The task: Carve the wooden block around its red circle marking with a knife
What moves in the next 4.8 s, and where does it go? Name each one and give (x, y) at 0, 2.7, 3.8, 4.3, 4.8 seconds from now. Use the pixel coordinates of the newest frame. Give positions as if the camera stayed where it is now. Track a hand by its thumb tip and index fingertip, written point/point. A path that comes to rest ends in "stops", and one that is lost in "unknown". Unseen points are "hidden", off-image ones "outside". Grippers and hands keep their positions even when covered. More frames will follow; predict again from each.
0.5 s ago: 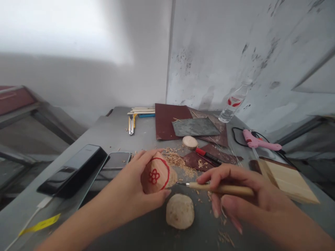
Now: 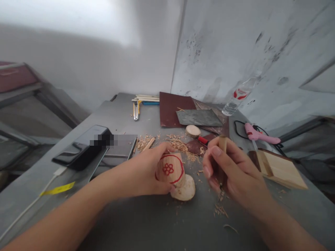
wooden-handled carving knife: (222, 167) hidden (191, 184) (194, 185) (197, 192)
left hand: (171, 188)/(177, 157) (177, 187)/(175, 167) unknown

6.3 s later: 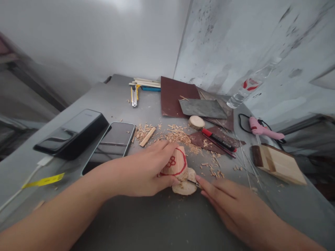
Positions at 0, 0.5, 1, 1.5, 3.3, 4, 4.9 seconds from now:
wooden-handled carving knife: (199, 186) (198, 189) (202, 184) (201, 185) (211, 208) (198, 164) (203, 162)
left hand: (178, 179)/(181, 152) (177, 180)/(182, 152) (177, 180)/(182, 149) (178, 177)/(181, 151) (179, 182)/(184, 149) (175, 179)/(184, 158) (176, 179)/(180, 163)
right hand: (210, 196)/(193, 184) (208, 194)/(191, 184) (213, 190)/(196, 179) (211, 192)/(191, 177) (217, 190)/(215, 188) (193, 155)/(186, 151) (214, 132)/(216, 172)

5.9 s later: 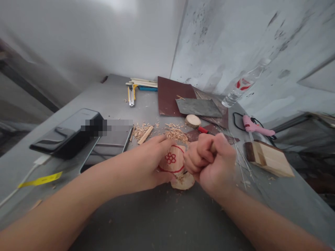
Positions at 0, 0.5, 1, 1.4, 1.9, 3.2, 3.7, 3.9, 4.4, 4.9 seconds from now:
wooden-handled carving knife: (202, 159) (197, 156) (209, 160) (187, 170) (200, 157) (189, 163) (213, 154) (203, 156) (190, 153) (204, 150)
right hand: (215, 130)/(212, 163) (209, 125)/(206, 160) (233, 134)/(227, 169) (195, 147)/(197, 182) (211, 127)/(211, 159) (193, 138)/(203, 163) (231, 130)/(227, 159) (217, 134)/(218, 164) (195, 126)/(194, 161) (219, 120)/(216, 155)

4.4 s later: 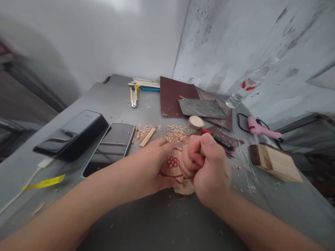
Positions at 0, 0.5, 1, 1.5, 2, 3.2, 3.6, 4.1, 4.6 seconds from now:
wooden-handled carving knife: (194, 160) (210, 158) (192, 155) (202, 165) (202, 159) (186, 163) (205, 151) (197, 147) (202, 159)
left hand: (176, 180)/(174, 166) (176, 181)/(178, 157) (175, 180)/(177, 163) (176, 180)/(175, 164) (178, 180)/(177, 162) unknown
right hand: (200, 132)/(198, 168) (227, 128)/(222, 162) (193, 121)/(198, 152) (215, 132)/(217, 168) (213, 126)/(213, 161) (191, 132)/(195, 168) (213, 122)/(212, 155) (203, 109)/(205, 146) (218, 128)/(214, 166)

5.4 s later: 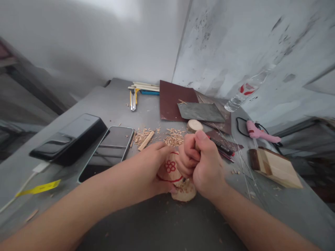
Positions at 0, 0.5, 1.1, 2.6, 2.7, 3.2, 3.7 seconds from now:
wooden-handled carving knife: (192, 158) (203, 160) (200, 160) (191, 162) (193, 157) (196, 168) (182, 165)
right hand: (193, 124)/(198, 158) (210, 129)/(213, 164) (208, 129)/(211, 161) (194, 127)/(199, 162) (191, 125)/(196, 158) (208, 136)/(208, 170) (188, 129)/(190, 162)

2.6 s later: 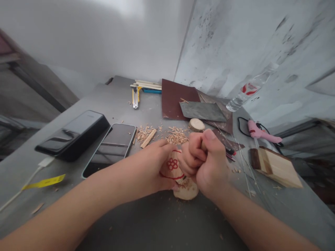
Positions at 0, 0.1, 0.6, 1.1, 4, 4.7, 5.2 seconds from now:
wooden-handled carving knife: (196, 158) (197, 154) (201, 164) (186, 161) (189, 165) (219, 155) (193, 164)
left hand: (176, 182)/(174, 167) (176, 182)/(174, 167) (174, 182)/(173, 167) (177, 183)/(176, 166) (176, 182)/(178, 166) (175, 183)/(176, 159) (178, 182)/(177, 166)
right hand: (199, 124)/(203, 159) (196, 122)/(199, 155) (214, 132)/(212, 166) (192, 126)/(194, 159) (193, 134)/(188, 165) (238, 123)/(226, 160) (196, 135)/(194, 165)

